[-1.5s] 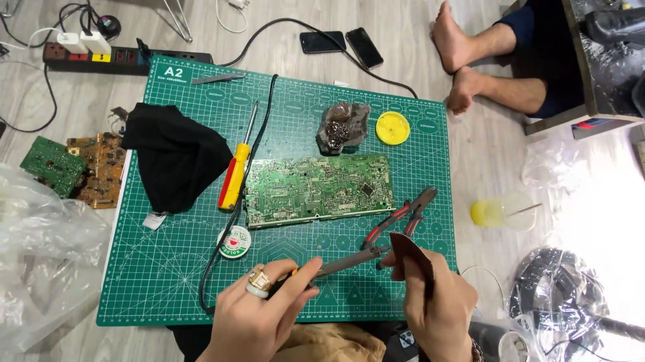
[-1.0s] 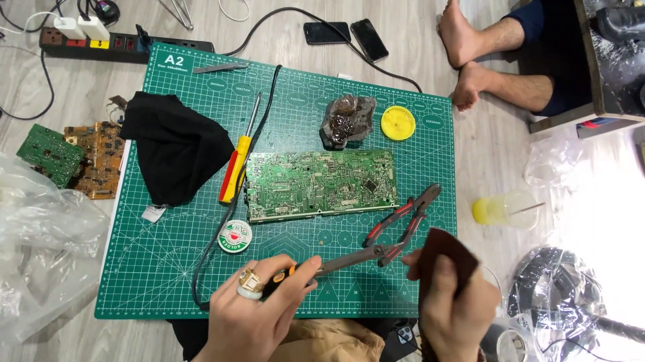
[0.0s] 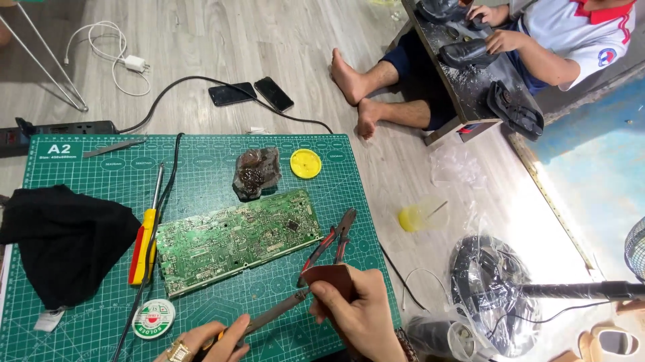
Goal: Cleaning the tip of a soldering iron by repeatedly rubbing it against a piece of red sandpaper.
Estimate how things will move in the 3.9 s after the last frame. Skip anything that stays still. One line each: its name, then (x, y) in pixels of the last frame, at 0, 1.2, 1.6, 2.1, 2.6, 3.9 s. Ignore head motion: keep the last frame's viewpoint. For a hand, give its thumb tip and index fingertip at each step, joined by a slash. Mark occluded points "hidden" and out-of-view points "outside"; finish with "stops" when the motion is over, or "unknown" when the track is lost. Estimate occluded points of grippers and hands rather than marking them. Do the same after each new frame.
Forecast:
strip of red sandpaper: (330, 282) (322, 281) (322, 279) (317, 281) (313, 280) (315, 298)
left hand: (247, 344)/(246, 321) (253, 346)/(252, 323) (247, 345)/(244, 321) (244, 340)/(241, 318) (237, 341)/(237, 313) (237, 330)/(235, 322)
right hand: (315, 286)/(309, 286) (304, 288)/(302, 287) (303, 286)/(303, 283) (296, 292)/(303, 284) (289, 297)/(302, 290) (295, 284)/(298, 288)

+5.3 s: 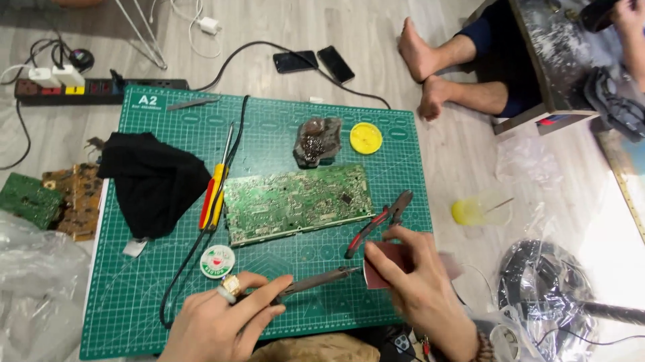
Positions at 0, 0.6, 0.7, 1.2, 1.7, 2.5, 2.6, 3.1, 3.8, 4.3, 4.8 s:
soldering iron with black and orange handle: (287, 289) (281, 288) (281, 291) (279, 293) (277, 282) (301, 275) (302, 277) (303, 280) stops
strip of red sandpaper: (408, 265) (440, 272) (446, 274) (439, 274) (391, 287) (386, 281) (394, 280) (389, 283) (389, 282) (392, 278) (397, 279)
left hand: (275, 307)/(287, 279) (268, 304)/(279, 274) (268, 305)/(279, 275) (263, 309)/(277, 279) (257, 292)/(268, 269) (286, 290)/(298, 264) (287, 290)/(299, 265) (291, 294)/(300, 267) (293, 297)/(301, 267) stops
right hand: (385, 269)/(368, 244) (390, 288)/(357, 268) (393, 287)/(359, 268) (384, 287)/(354, 267) (385, 276)/(380, 257) (374, 264)/(369, 250) (379, 261)/(375, 249) (380, 261)/(380, 249) (381, 264)/(382, 257) stops

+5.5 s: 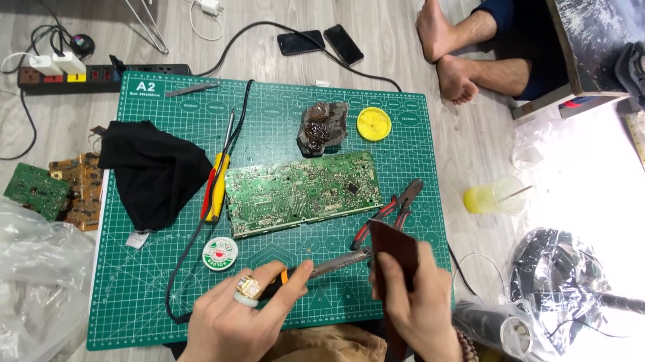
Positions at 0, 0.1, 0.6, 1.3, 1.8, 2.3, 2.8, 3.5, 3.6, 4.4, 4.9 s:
soldering iron with black and orange handle: (308, 273) (309, 270) (310, 273) (310, 271) (310, 269) (312, 270) (311, 266) (315, 271) (315, 265) (309, 275) (314, 284)
strip of red sandpaper: (394, 274) (404, 268) (404, 273) (398, 268) (413, 258) (402, 264) (409, 258) (406, 262) (409, 258) (428, 260) (406, 266)
left hand: (297, 283)/(304, 266) (299, 283)/(305, 266) (299, 284)/(308, 265) (302, 288)/(309, 264) (293, 285)/(310, 265) (287, 289)/(313, 264) (289, 289)/(306, 257) (293, 288)/(312, 266) (292, 286)/(311, 267) (290, 292)/(311, 261) (302, 309)/(320, 270)
right hand: (386, 255)/(394, 252) (386, 255)/(394, 252) (393, 254)/(399, 249) (391, 258)/(401, 257) (398, 258)/(405, 251) (399, 257)/(407, 252) (398, 253)/(408, 254) (401, 253)/(413, 255) (396, 255)/(407, 254) (418, 259)/(420, 242) (397, 269)/(393, 255)

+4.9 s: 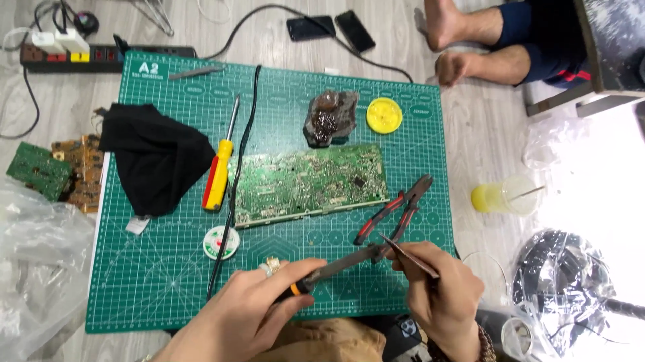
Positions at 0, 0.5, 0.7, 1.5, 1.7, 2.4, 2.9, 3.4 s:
soldering iron with black and orange handle: (316, 277) (315, 275) (316, 274) (315, 273) (315, 271) (314, 268) (297, 268) (291, 282)
strip of red sandpaper: (411, 260) (400, 260) (400, 257) (394, 255) (395, 252) (401, 250) (393, 283) (388, 320)
left hand: (303, 301)/(323, 263) (304, 300)/(318, 260) (304, 296)/(317, 256) (303, 290)/(314, 254) (301, 293)/(313, 255) (304, 289)/(313, 259) (292, 292)/(302, 256) (292, 298)/(299, 270)
right hand: (402, 263)/(398, 248) (399, 254)/(401, 242) (404, 255)/(403, 240) (398, 252)/(396, 237) (399, 253)/(397, 238) (394, 255)/(394, 243) (394, 289)/(397, 270) (373, 303)/(378, 277)

